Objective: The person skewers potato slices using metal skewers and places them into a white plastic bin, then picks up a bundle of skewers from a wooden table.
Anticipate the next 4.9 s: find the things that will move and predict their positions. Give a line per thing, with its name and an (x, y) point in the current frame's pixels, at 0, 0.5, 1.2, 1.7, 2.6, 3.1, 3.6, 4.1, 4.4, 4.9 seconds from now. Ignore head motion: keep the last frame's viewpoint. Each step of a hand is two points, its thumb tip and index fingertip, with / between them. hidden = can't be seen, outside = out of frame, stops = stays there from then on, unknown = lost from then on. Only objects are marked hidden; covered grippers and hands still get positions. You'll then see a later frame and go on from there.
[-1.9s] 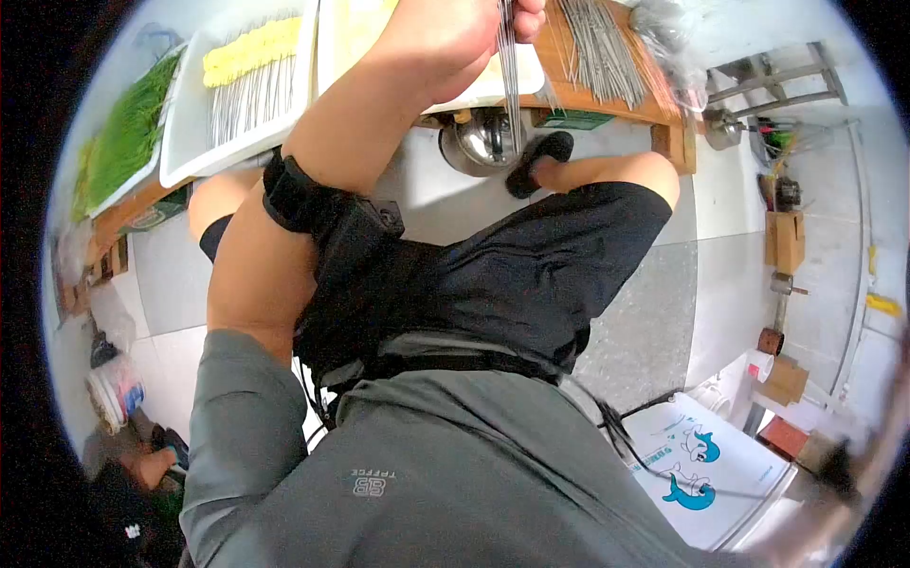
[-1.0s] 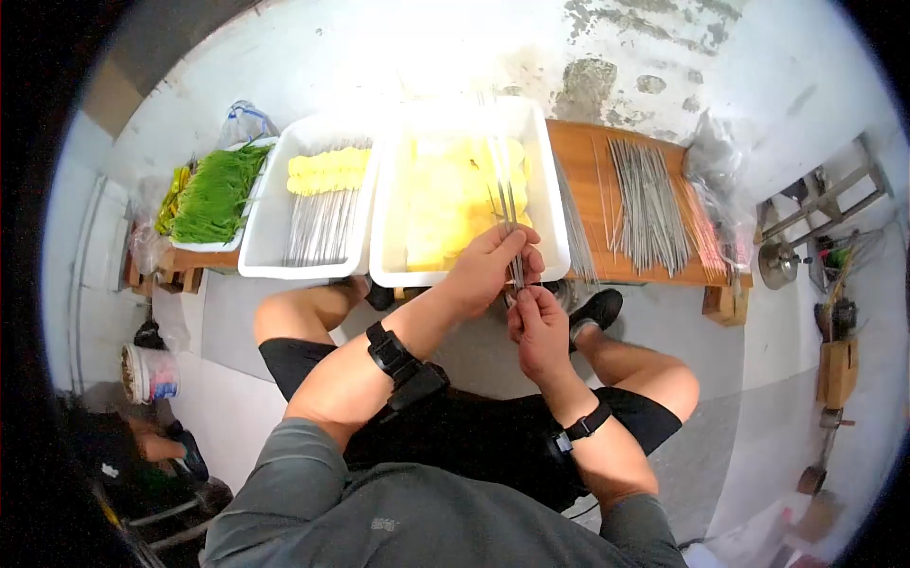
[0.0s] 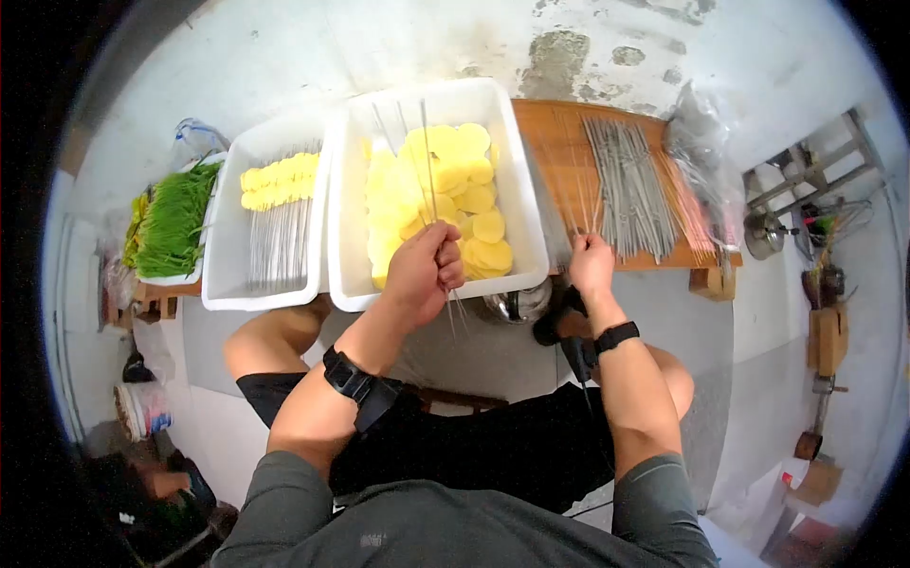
small bunch of metal skewers: (429, 213) (493, 232) (583, 213) (577, 210) (572, 219) (553, 224) (492, 240) (488, 251) (500, 248) (498, 246)
yellow potato slice: hidden hidden hidden hidden (437, 171) (447, 155) (429, 171) (431, 174) (434, 171) (407, 153)
left hand: (446, 222)/(452, 232) (504, 230)/(516, 234) (419, 189)/(406, 182) (437, 172)/(423, 159) (445, 183)/(449, 166) (444, 147)/(441, 143) (435, 163)/(434, 159) (439, 171)/(439, 164) (439, 168)/(441, 163) (409, 149)/(416, 149)
right hand: (579, 232)/(579, 237) (536, 263)/(532, 264) (581, 243)/(576, 245) (580, 243)/(575, 245) (574, 253)/(568, 255) (560, 259)/(555, 261) (515, 292)/(517, 296) (508, 297)/(510, 303) (518, 294)/(519, 298) (520, 294)/(518, 292)

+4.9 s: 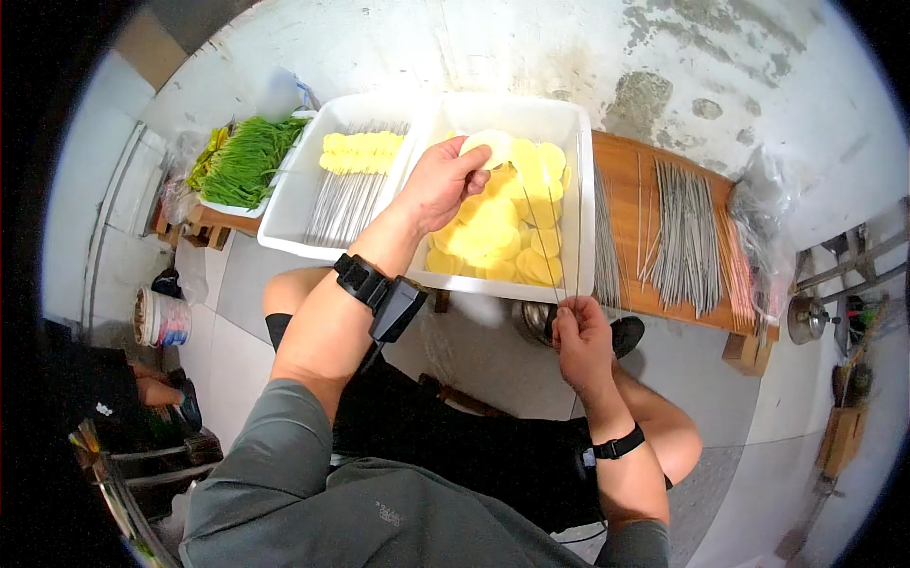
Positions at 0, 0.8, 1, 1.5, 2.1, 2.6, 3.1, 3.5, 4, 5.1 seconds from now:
small bunch of metal skewers: (550, 256) (544, 255) (543, 255) (547, 256) (549, 257) (549, 256) (623, 251) (629, 245) (621, 245) (546, 252)
yellow potato slice: (488, 149) (477, 149) (476, 149) (490, 159) (498, 163) (511, 181) (608, 215) (616, 209) (609, 212) (524, 239)
yellow potato slice: hidden hidden hidden hidden hidden hidden hidden (544, 194) (546, 188) (490, 164)
left hand: (490, 146)/(497, 148) (484, 144)/(490, 148) (483, 143)/(489, 147) (498, 158)/(501, 163) (501, 156)/(502, 155) (516, 177)/(515, 182) (505, 187)/(503, 178) (530, 220)/(551, 197) (530, 218)/(551, 198) (496, 157)/(503, 150)
right hand: (559, 305)/(558, 304) (549, 309)/(547, 308) (548, 309)/(546, 308) (547, 309)/(546, 309) (545, 309)/(546, 312) (543, 308)/(543, 310) (610, 283)/(604, 284) (620, 276)/(615, 277) (613, 275)/(608, 277) (552, 298)/(549, 301)

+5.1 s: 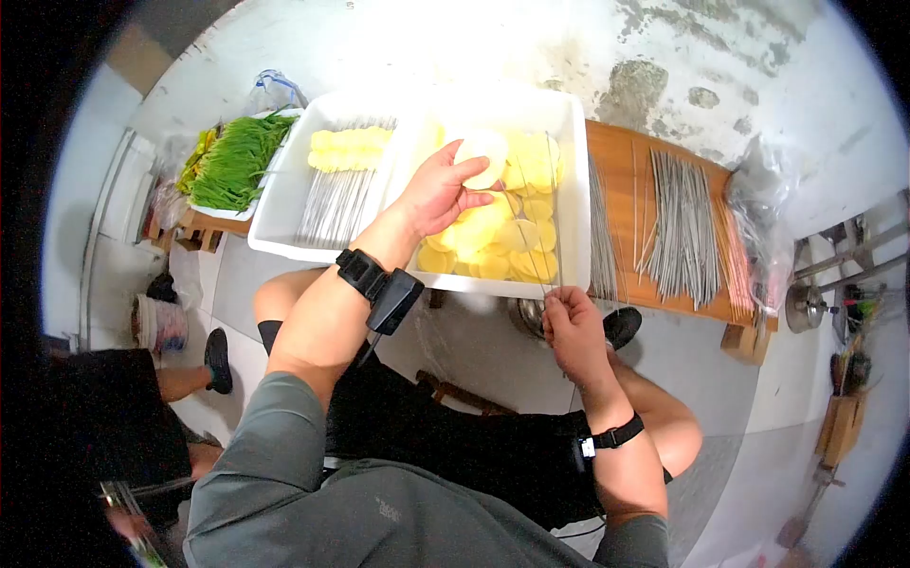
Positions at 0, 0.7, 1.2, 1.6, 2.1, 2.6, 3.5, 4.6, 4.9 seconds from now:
yellow potato slice: (481, 159) (452, 148) (454, 146) (452, 146) (457, 151) (458, 149) (476, 164) (506, 185) (505, 182)
left hand: (486, 152)/(494, 144) (459, 143)/(466, 137) (462, 142)/(468, 135) (462, 141)/(469, 138) (467, 145)/(473, 142) (466, 147)/(472, 140) (482, 160)/(487, 153) (514, 187)/(514, 173) (512, 184)/(518, 173)

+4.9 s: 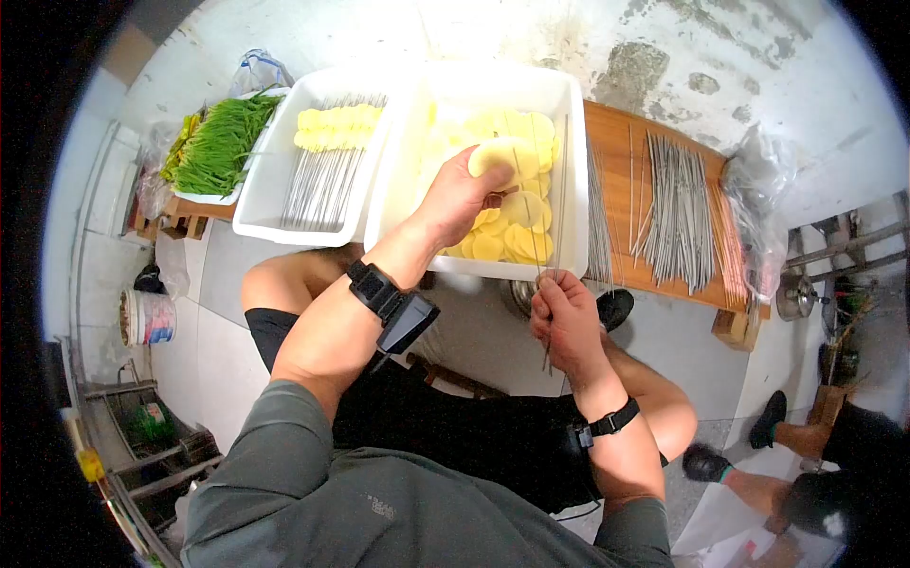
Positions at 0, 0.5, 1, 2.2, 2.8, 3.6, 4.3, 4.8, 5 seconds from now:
left hand: (511, 163)/(517, 151) (512, 167)/(517, 151) (520, 171)/(529, 158) (506, 172)/(524, 171) (510, 167)/(520, 155) (506, 161)/(516, 150) (504, 168)/(514, 163) stops

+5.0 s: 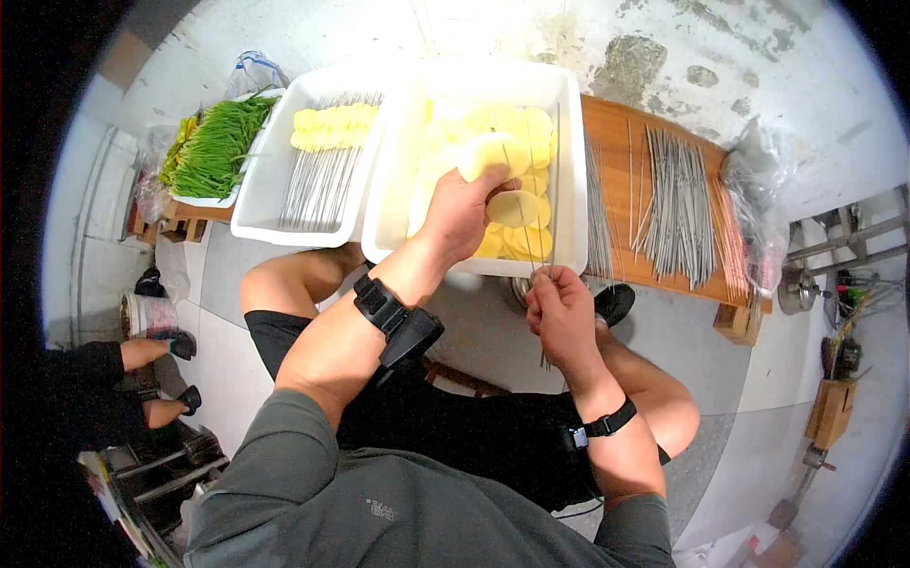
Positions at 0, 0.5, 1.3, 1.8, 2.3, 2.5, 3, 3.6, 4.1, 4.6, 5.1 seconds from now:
small bunch of metal skewers: (539, 226) (543, 223) (533, 226) (526, 226) (499, 230) (498, 230) (501, 235) (509, 234) stops
yellow potato slice: (512, 209) (518, 198) (508, 201) (486, 170) (453, 138) (451, 134) (458, 133) (468, 135) (479, 143) stops
yellow potato slice: (495, 158) (505, 155) (491, 156) (468, 130) (434, 102) (432, 99) (440, 98) (453, 99) (463, 107) stops
left hand: (502, 163)/(512, 158) (517, 183)/(531, 177) (512, 184)/(522, 189) (483, 148)/(490, 153) (444, 115)/(451, 121) (444, 112)/(452, 114) (453, 111)/(459, 111) (463, 118)/(469, 114) (474, 119)/(479, 123) (472, 117)/(479, 116) (471, 116)/(478, 112)
right hand: (536, 270)/(533, 276) (542, 267)/(539, 273) (536, 275)/(532, 273) (541, 277)/(541, 273) (524, 292)/(524, 282) (524, 294)/(521, 287) (524, 296)/(522, 291) (523, 298)/(519, 292) (518, 295)/(520, 285) stops

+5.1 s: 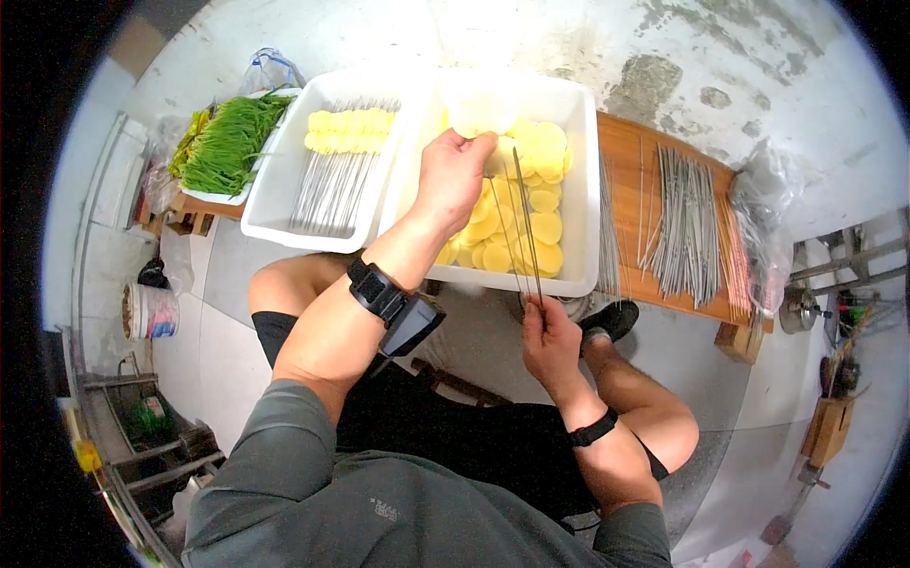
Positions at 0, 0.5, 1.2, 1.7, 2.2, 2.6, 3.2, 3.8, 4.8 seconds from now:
yellow potato slice: (498, 155) (500, 159) (512, 171) (513, 175) (512, 173) (512, 172) (514, 174) (514, 197) (511, 197)
yellow potato slice: (482, 115) (485, 119) (500, 131) (499, 135) (496, 133) (494, 130) (499, 134) (504, 153) (502, 150)
left hand: (493, 132)/(500, 127) (497, 140)/(506, 138) (510, 148)/(513, 133) (509, 153)/(514, 133) (508, 151)/(514, 131) (507, 148)/(510, 128) (512, 154)/(519, 132) (502, 140)/(516, 132) (491, 124)/(508, 132)

